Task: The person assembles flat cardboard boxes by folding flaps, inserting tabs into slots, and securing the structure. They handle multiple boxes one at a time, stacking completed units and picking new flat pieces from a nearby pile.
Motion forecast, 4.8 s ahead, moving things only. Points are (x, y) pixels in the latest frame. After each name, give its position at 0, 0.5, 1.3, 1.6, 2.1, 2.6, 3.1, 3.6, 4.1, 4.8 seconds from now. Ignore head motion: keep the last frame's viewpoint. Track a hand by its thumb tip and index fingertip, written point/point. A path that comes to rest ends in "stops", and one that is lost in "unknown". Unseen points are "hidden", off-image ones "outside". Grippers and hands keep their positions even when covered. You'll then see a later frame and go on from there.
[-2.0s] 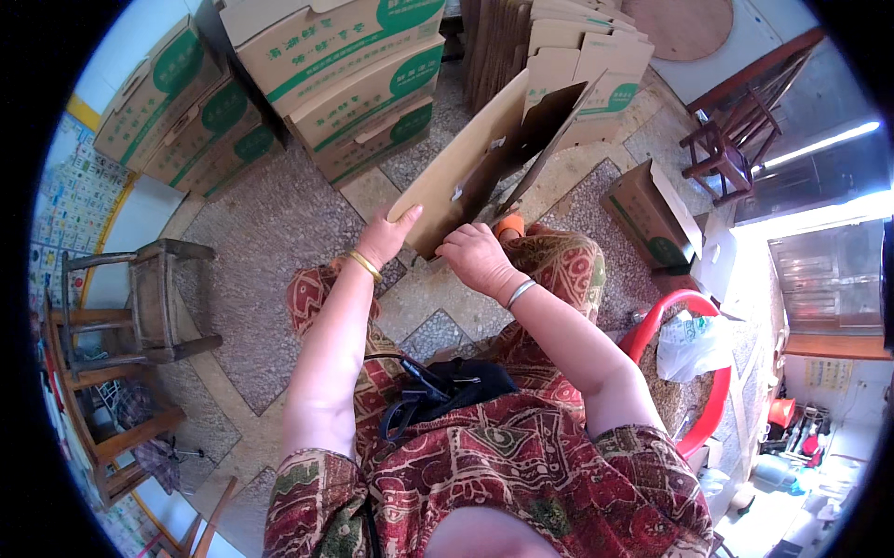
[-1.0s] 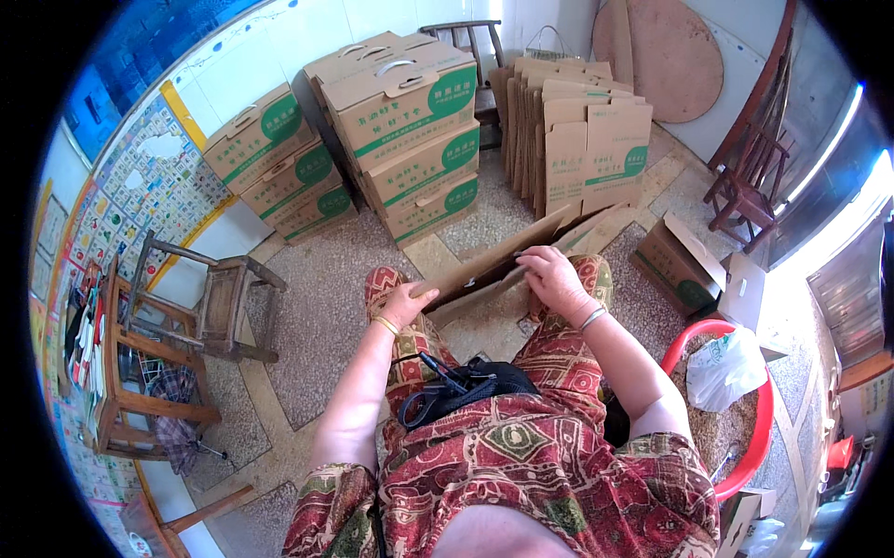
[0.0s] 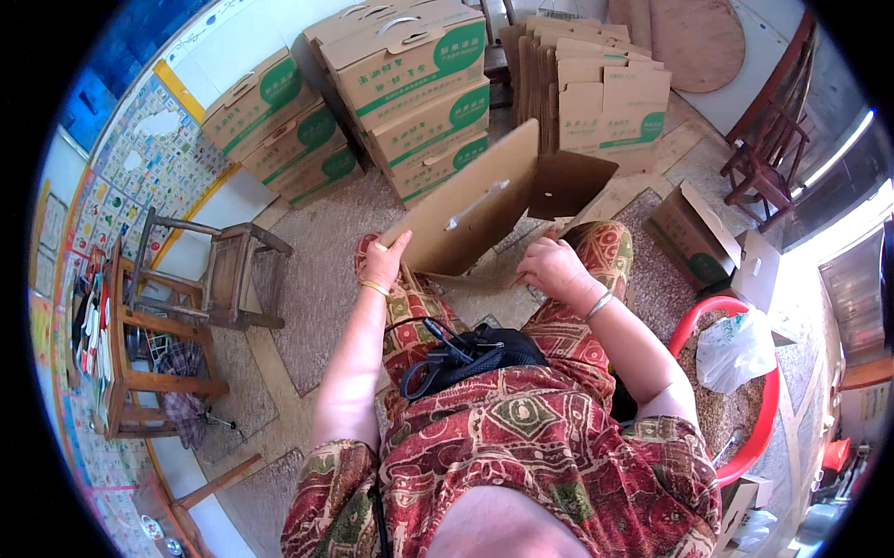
brown cardboard box with green print: (496, 220) (480, 210) (474, 227) (481, 224) (485, 219) (487, 226) (485, 225) (485, 231) (485, 228) (499, 244)
left hand: (408, 236)/(406, 231) (396, 211)/(396, 214) (391, 206)/(382, 205) (408, 223)/(382, 198) (506, 261)/(499, 254) (495, 252)/(488, 268) (500, 261)/(487, 273) (477, 285)/(463, 286) (474, 257)/(469, 234) (465, 259)/(473, 244)
right hand: (526, 278)/(525, 274) (506, 293)/(505, 286) (456, 298)/(461, 292) (452, 292)/(460, 286) (472, 310)/(454, 299) (533, 271)/(528, 259) (546, 240)/(556, 207) (547, 231)/(559, 220) (553, 237)/(564, 227) (556, 238)/(566, 223)

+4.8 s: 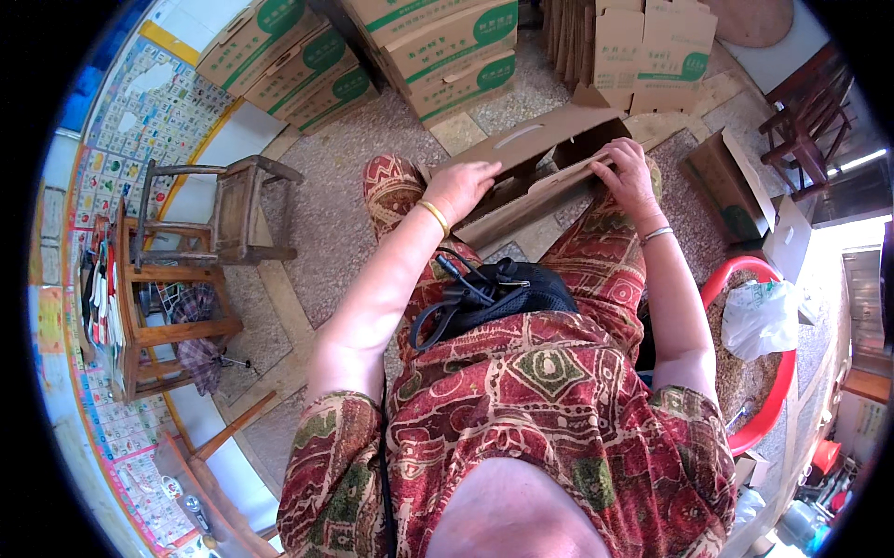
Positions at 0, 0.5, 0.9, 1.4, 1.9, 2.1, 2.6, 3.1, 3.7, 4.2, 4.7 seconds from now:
brown cardboard box with green print: (528, 167) (528, 164) (528, 167) (519, 159) (520, 159) (516, 157) (526, 111) (559, 52) (513, 37) (453, 46) (504, 139)
left hand: (489, 182)/(499, 166) (481, 195)/(497, 179) (474, 163)/(477, 153) (447, 130)/(442, 129) (444, 127)/(440, 125) (441, 127)/(436, 125) (338, 130)/(345, 122) (327, 113)/(361, 91) outside (542, 77)/(520, 54) (571, 199)/(556, 185)
right hand: (593, 166)/(604, 151) (593, 162)/(603, 153) (594, 160)/(604, 152) (592, 155)/(600, 152) (591, 158)/(603, 154) (593, 169)/(597, 155) (636, 113)/(640, 104) (757, 139)/(753, 133) (691, 128)/(671, 131) (563, 217)/(557, 205) (603, 162)/(599, 169)

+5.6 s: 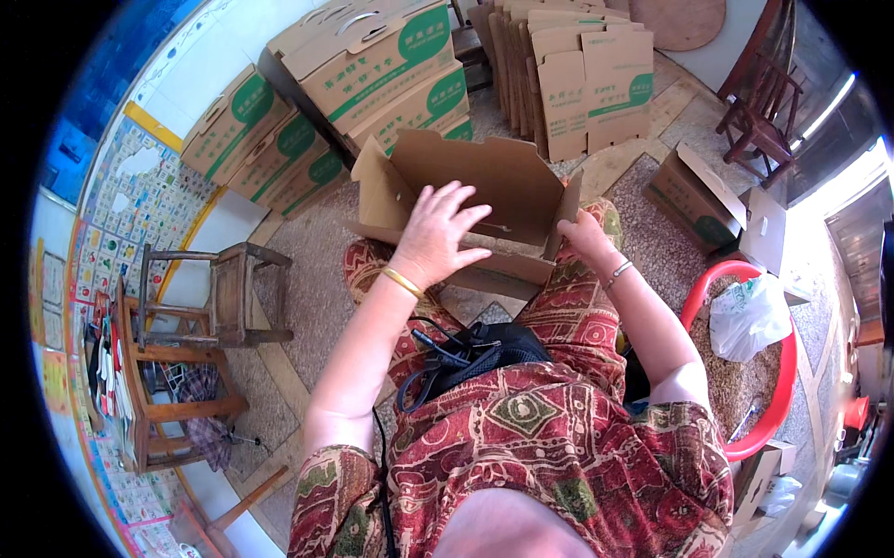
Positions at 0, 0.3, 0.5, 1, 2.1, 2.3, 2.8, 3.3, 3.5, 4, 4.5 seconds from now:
brown cardboard box with green print: (475, 212) (464, 210) (475, 205) (473, 224) stops
left hand: (483, 249)/(480, 212) (468, 247)/(451, 245) (486, 249)/(467, 250) (479, 274)/(465, 268) (437, 253)/(441, 246) (400, 232)/(403, 221) (376, 228)/(375, 214) (380, 237)/(367, 225) (380, 237)/(375, 236) (378, 238)/(374, 243) (377, 234)/(379, 235)
right hand: (554, 224)/(551, 219) (561, 213)/(559, 206) (571, 208)/(567, 199) (566, 214)/(566, 208) (573, 219)/(573, 216) (576, 220)/(575, 215) (581, 227)/(582, 223) (583, 233)/(585, 233) (585, 234)/(590, 220) (545, 269)/(545, 263) (544, 234)/(560, 231)

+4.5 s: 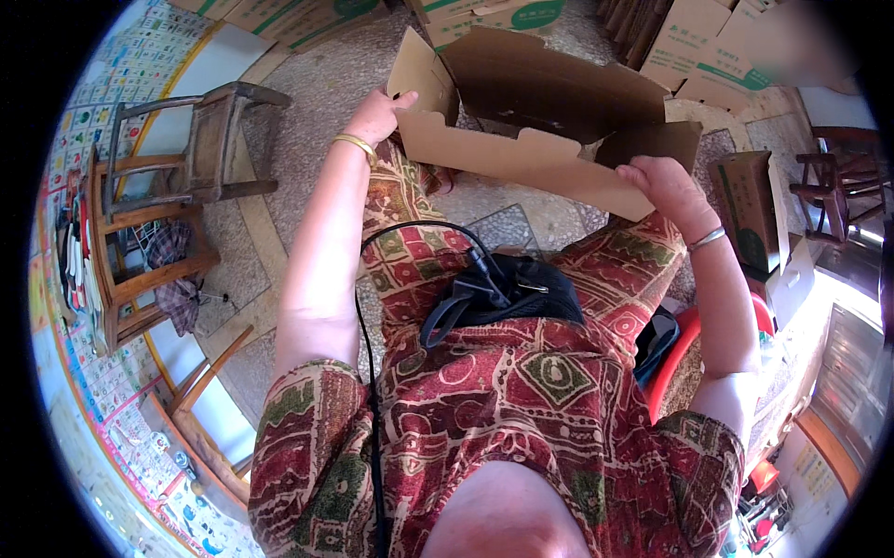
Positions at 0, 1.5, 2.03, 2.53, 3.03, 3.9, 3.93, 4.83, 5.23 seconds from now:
brown cardboard box with green print: (542, 126) (538, 113) (536, 117) (536, 110) (538, 112) (543, 151) (543, 151) (542, 137) (544, 131)
left hand: (415, 92)/(415, 93) (434, 107)/(410, 106) (436, 102)/(412, 104) (436, 97)/(414, 96) (440, 101)/(418, 95) (439, 130)/(421, 101) (439, 130)/(420, 98) (490, 145)/(469, 83) unknown
right hand: (619, 170)/(632, 171) (602, 144)/(592, 123) (606, 107)/(594, 87) (579, 150)/(569, 129) (571, 123)/(569, 108) (537, 137)/(532, 101) (537, 136)/(531, 100) (538, 119)/(533, 84) (546, 114)/(540, 81)

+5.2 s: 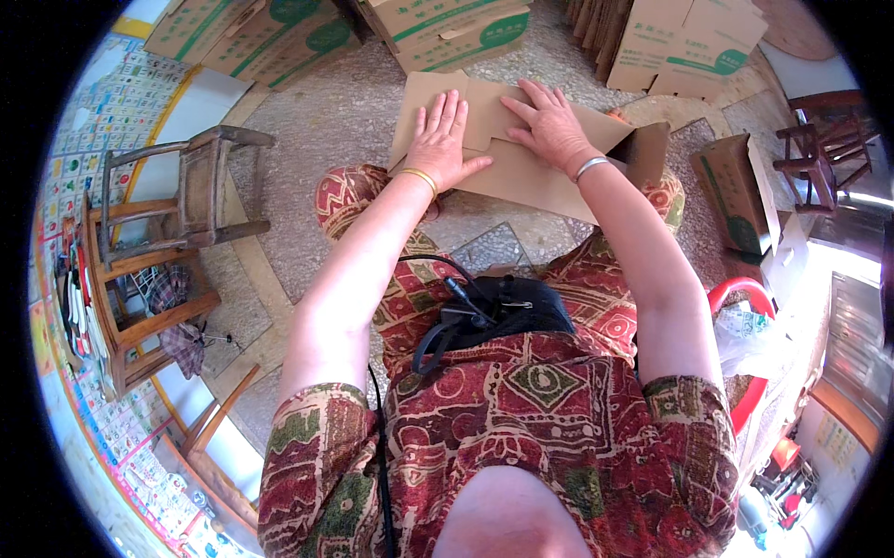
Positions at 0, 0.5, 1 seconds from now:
right hand: (514, 127)/(504, 95) (656, 171)/(653, 158) (599, 170)/(606, 147)

